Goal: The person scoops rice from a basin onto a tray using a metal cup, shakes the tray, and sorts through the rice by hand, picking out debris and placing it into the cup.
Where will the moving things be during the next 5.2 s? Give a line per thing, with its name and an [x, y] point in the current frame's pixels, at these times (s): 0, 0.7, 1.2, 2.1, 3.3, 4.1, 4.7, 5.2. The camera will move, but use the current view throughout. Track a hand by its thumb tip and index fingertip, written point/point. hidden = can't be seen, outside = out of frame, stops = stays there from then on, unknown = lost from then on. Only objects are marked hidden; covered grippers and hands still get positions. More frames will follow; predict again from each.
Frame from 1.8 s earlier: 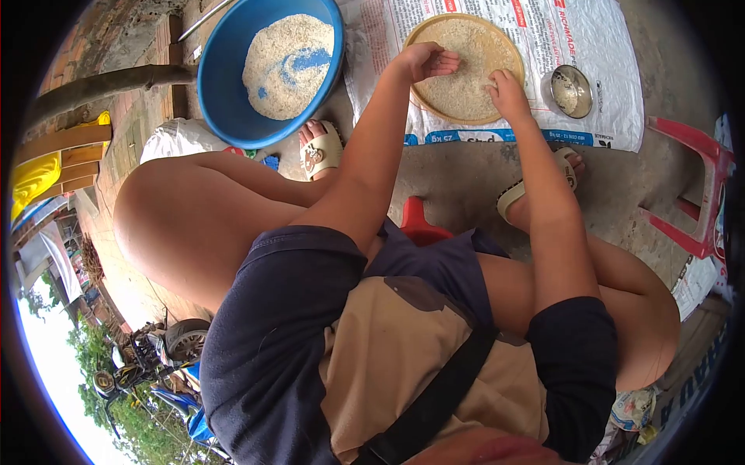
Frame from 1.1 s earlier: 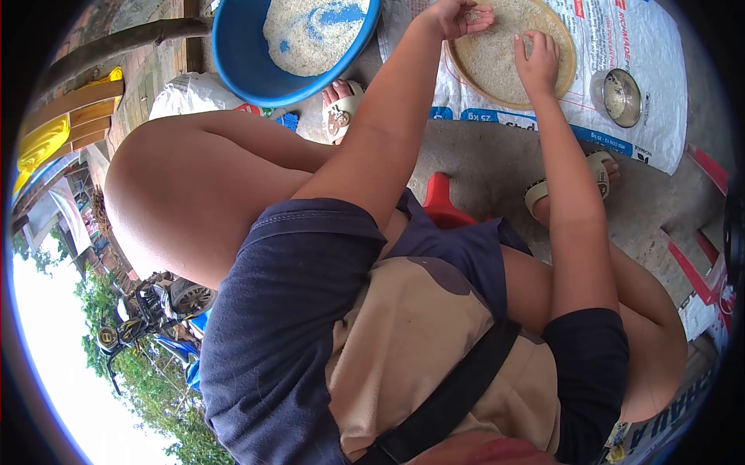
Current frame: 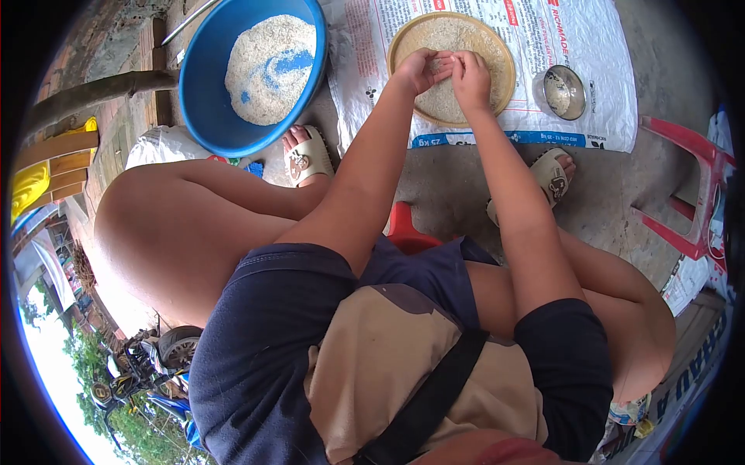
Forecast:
small handful of rice grains and debris: [435, 69] [432, 63] hidden hidden [516, 82] [512, 82] [490, 73] [480, 81]
left hand: [430, 51]/[446, 54] [431, 52]/[446, 52] [477, 38]/[469, 43] [446, 78]/[437, 51] [477, 34]/[476, 26] [477, 68]/[480, 65] [457, 73]/[454, 66] [487, 66]/[482, 57]
right hand: [457, 58]/[459, 59] [449, 54]/[453, 52] [481, 38]/[458, 28] [566, 46]/[558, 62] [528, 68]/[510, 63] [530, 69]/[510, 61] [502, 59]/[486, 52] [493, 69]/[472, 64]

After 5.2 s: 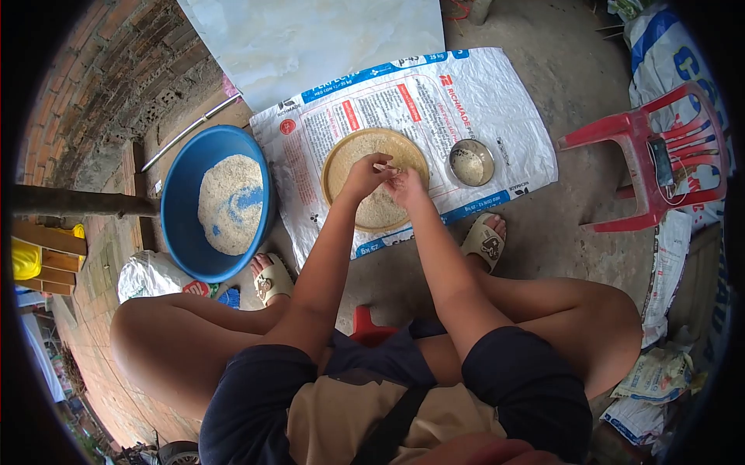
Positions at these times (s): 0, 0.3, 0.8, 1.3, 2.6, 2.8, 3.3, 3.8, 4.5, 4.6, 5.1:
small handful of rice grains and debris: [398, 183] [406, 185] [402, 180] hidden [341, 177] [347, 181] [344, 177] [349, 180] [390, 164] [397, 162] [429, 152]
left hand: [393, 171]/[389, 163] [375, 183]/[373, 178] [393, 170]/[391, 160] [352, 162]/[367, 157] [333, 166]/[344, 159] [340, 168]/[351, 164] [340, 164]/[350, 158] [348, 161]/[357, 158] [351, 164]/[362, 160] [355, 157]/[367, 155] [360, 164]/[347, 153]
right hand: [406, 168]/[388, 171] [410, 169]/[400, 172] [407, 167]/[394, 166] [351, 168]/[354, 169] [390, 182]/[395, 177] [388, 176]/[389, 174] [390, 179]/[393, 174] [354, 173]/[358, 170] [356, 165]/[359, 159] [375, 150]/[378, 149] [426, 132]/[424, 140]

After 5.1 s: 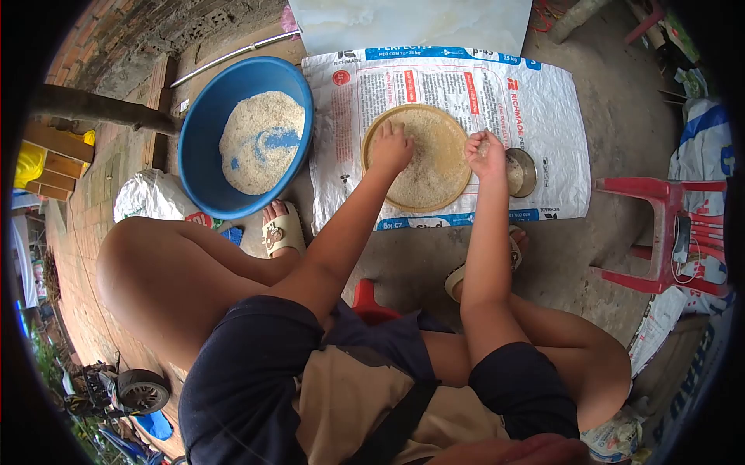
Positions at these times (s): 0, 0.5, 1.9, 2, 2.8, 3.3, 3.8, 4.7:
small handful of rice grains and debris: [483, 149] hidden [396, 132] [394, 132] [398, 134] [393, 147] [373, 147] [485, 144]
right hand: [485, 129]/[483, 136] [470, 120]/[476, 112] [424, 130]/[425, 120] [421, 136]/[421, 130] [408, 125]/[408, 124] [408, 153]/[409, 151] [408, 162]/[408, 159] [483, 126]/[475, 133]

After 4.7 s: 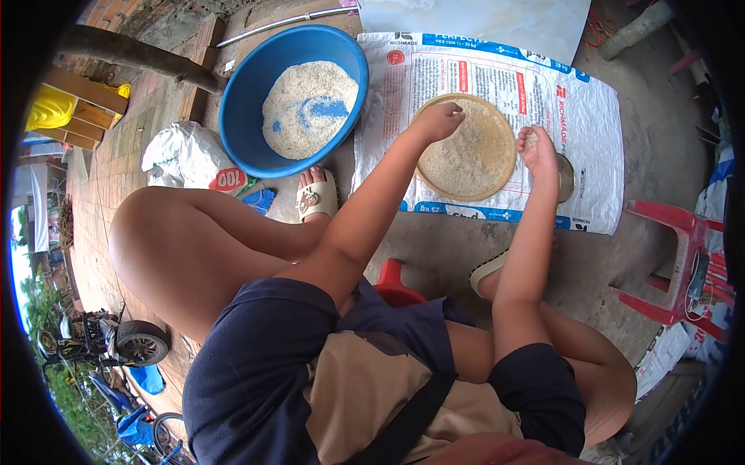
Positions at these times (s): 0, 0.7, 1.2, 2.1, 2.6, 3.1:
small handful of rice grains and debris: [532, 143] hidden hidden [508, 147] [503, 149] [492, 150]
left hand: [464, 116]/[459, 112] [489, 191]/[498, 187] [456, 193]/[464, 191] [476, 164]/[480, 161] [465, 196]/[471, 193] [467, 134]/[470, 130]
right hand: [532, 125]/[523, 130] [523, 124]/[526, 126] [492, 144]/[496, 145] [517, 134]/[508, 128] [513, 140]/[505, 132] [505, 138]/[494, 131]

